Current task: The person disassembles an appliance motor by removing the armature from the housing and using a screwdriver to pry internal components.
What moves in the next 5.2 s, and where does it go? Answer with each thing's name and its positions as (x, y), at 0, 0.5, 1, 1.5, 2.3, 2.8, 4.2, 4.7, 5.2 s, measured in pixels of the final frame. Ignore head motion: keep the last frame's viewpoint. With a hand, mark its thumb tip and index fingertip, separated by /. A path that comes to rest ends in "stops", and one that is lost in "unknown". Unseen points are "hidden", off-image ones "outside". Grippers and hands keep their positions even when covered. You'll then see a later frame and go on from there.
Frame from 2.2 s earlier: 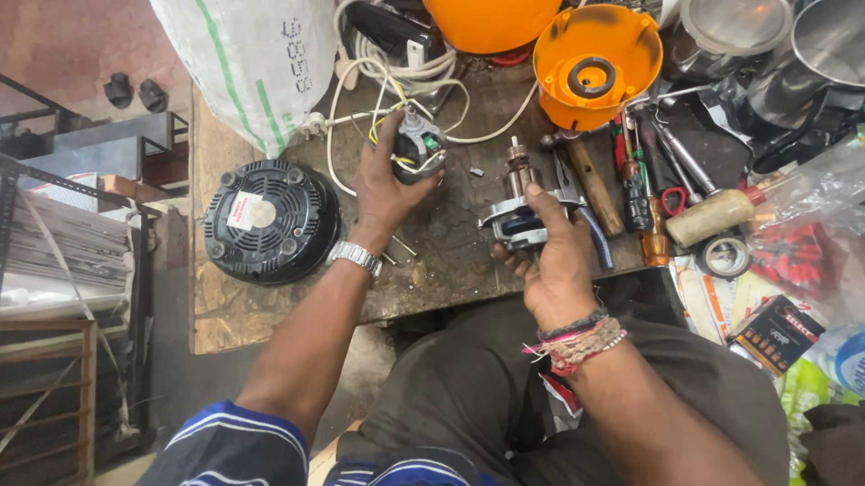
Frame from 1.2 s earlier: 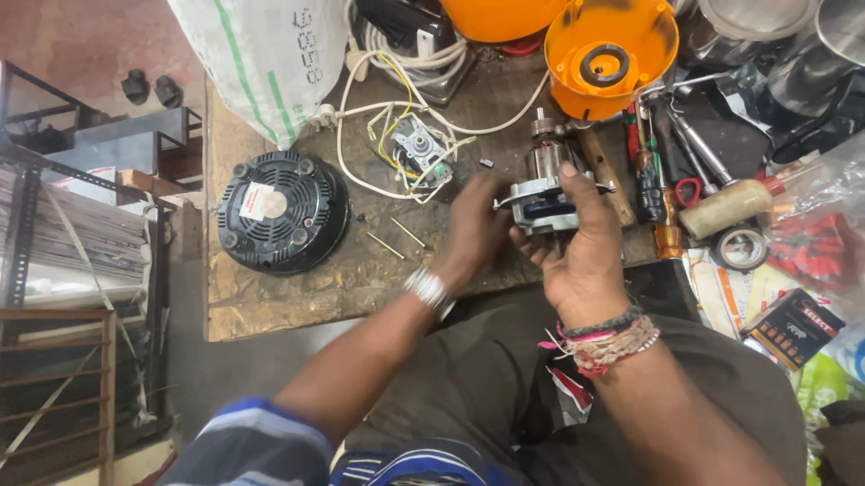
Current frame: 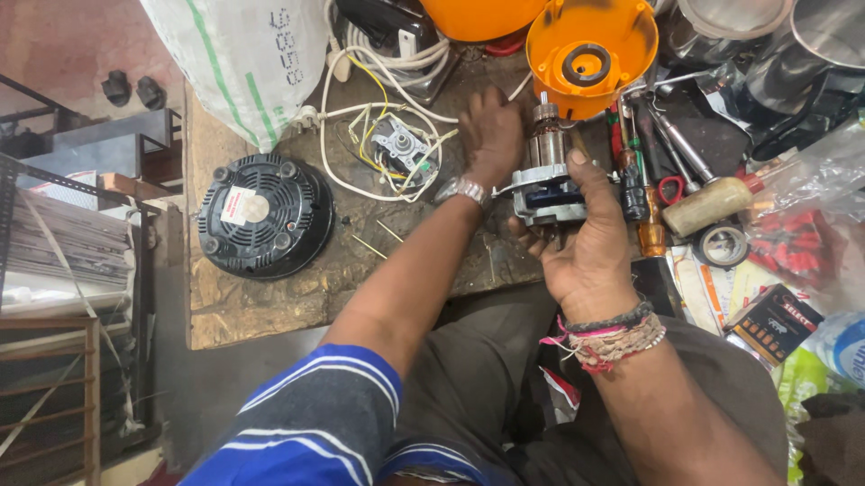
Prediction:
copper-wound armature with blue fan: (547, 149) (550, 148) (539, 151) (518, 145) (516, 192) (524, 199) stops
round silver motor end housing: (554, 194) (554, 194) (546, 196) (534, 189) (517, 226) (521, 236) stops
left hand: (514, 114)/(513, 112) (498, 186)/(505, 179) (480, 215)/(477, 206) (497, 168)/(522, 164) (526, 237)/(510, 197) (536, 253)/(509, 196) (535, 257)/(503, 194) stops
right hand: (584, 160)/(558, 164) (586, 159)/(559, 164) (571, 160)/(549, 165) (536, 169)/(550, 142) (562, 182)/(573, 158) (530, 210)/(518, 184) (525, 223)/(533, 176) (520, 220)/(530, 182) (531, 222)/(521, 190)

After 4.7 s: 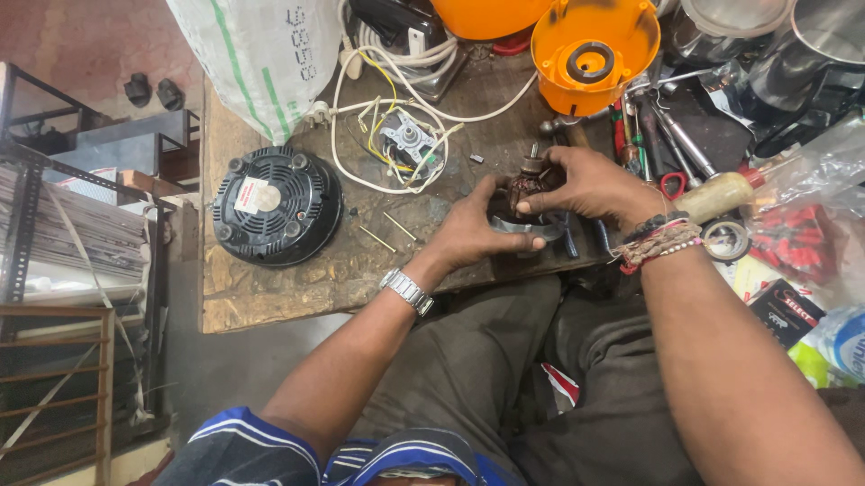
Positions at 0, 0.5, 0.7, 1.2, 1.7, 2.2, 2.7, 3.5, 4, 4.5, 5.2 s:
right hand: (523, 211)/(534, 175) (534, 213)/(525, 182) (534, 211)/(524, 183) (551, 182)/(544, 172) (543, 182)/(539, 170) (536, 175)/(534, 172) (657, 157)/(669, 143) (643, 146)/(656, 141) (635, 158)/(663, 142) (642, 168)/(658, 154) (612, 186)/(619, 163)

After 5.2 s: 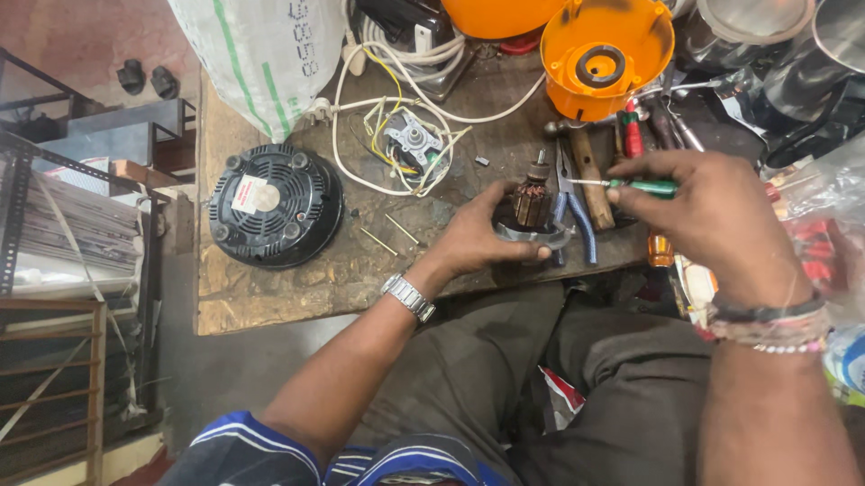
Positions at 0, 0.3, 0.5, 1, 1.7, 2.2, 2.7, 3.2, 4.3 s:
copper-wound armature with blue fan: (532, 201) (531, 202) (531, 203) (531, 203) (532, 203) (532, 203) (532, 203) (531, 200) (536, 181)
small green-handled screwdriver: (630, 186) (599, 189) (595, 188) (595, 187) (594, 187) (615, 175) (704, 161) hidden (650, 165)
right hand: (622, 196)/(628, 172) (580, 198)/(587, 175) (576, 197)/(583, 175) (579, 200)/(579, 178) (574, 201)/(576, 179) (589, 182)/(590, 164) (681, 165)/(687, 153) (565, 192)/(583, 174) (512, 202)/(542, 163)

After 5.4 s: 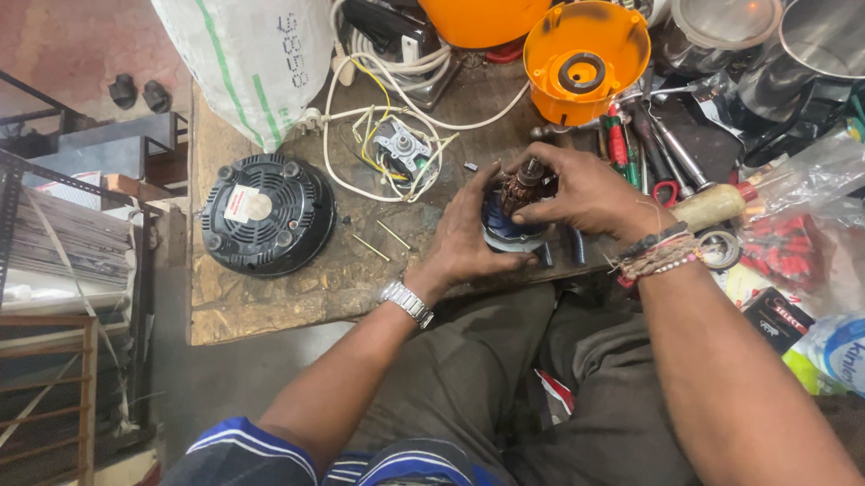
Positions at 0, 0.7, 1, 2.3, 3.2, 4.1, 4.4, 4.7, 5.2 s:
copper-wound armature with blue fan: (522, 189) (506, 188) (528, 187) (517, 197) (519, 191) (591, 130) (587, 130) (587, 129) (560, 145)
round silver motor end housing: (512, 231) (509, 233) (518, 233) (509, 218) (512, 220) (496, 220) (501, 232) (512, 245) (512, 245)
left hand: (526, 262)/(493, 163) (516, 263)/(484, 163) (524, 264)/(491, 156) (519, 252)/(483, 166) (525, 248)/(485, 156) (502, 262)/(460, 170) (508, 279)/(468, 187) (511, 264)/(474, 182) (522, 184)/(514, 157)
right hand: (516, 221)/(511, 172) (498, 221)/(515, 168) (513, 217)/(535, 173) (530, 221)/(511, 170) (519, 214)/(511, 162) (579, 140)/(627, 81) (575, 139)/(610, 86) (595, 125)/(607, 101) (569, 134)/(568, 127)

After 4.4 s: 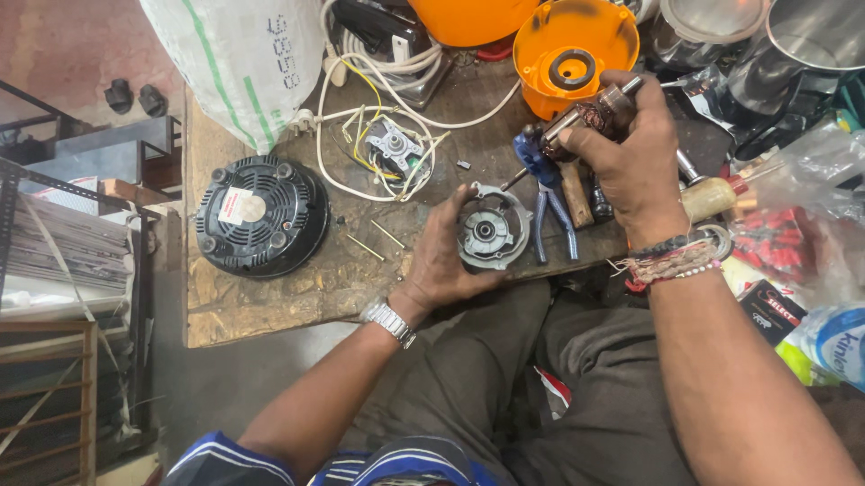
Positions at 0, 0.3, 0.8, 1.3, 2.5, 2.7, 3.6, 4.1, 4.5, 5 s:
copper-wound armature with blue fan: (578, 127) (579, 126) (553, 142) (548, 144) (533, 132) (535, 134) (548, 127) stops
round silver motor end housing: (491, 228) (502, 241) stops
left hand: (503, 276)/(461, 185) (506, 262)/(467, 180) (515, 181)/(507, 154) (509, 180)/(503, 161) (504, 187)/(496, 174) (508, 187)/(498, 181) (501, 165)/(508, 165) (504, 170)/(500, 175) (503, 170)/(505, 173) (501, 175)/(506, 171)
right hand: (567, 136)/(601, 83) (586, 121)/(598, 97) (561, 131)/(560, 124) (558, 133)/(557, 126) (533, 143)/(530, 131) (532, 143)/(531, 130) (550, 130)/(546, 123) (546, 133)/(542, 126) stops

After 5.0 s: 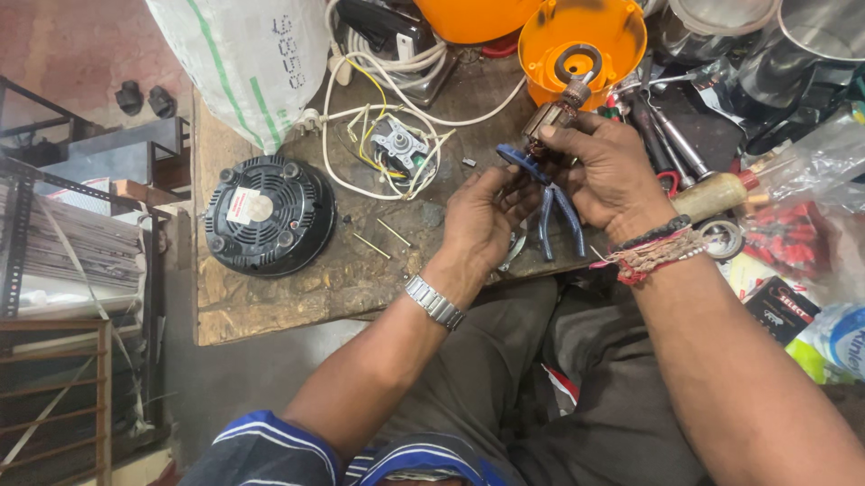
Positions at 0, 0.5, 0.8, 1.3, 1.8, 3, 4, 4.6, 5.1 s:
left hand: (505, 172)/(511, 168) (500, 176)/(510, 174) (494, 167)/(513, 168) (515, 187)/(521, 153) (518, 192)/(515, 164) (514, 182)/(508, 171) (509, 191)/(521, 155) (524, 205)/(527, 170) (520, 184)/(510, 165)
right hand: (549, 131)/(545, 121) (543, 138)/(540, 126) (555, 126)/(551, 119) (569, 113)/(553, 115) (565, 115)/(549, 114) (552, 123)/(547, 120) (565, 115)/(549, 117) (571, 113)/(549, 117) (562, 118)/(555, 112)

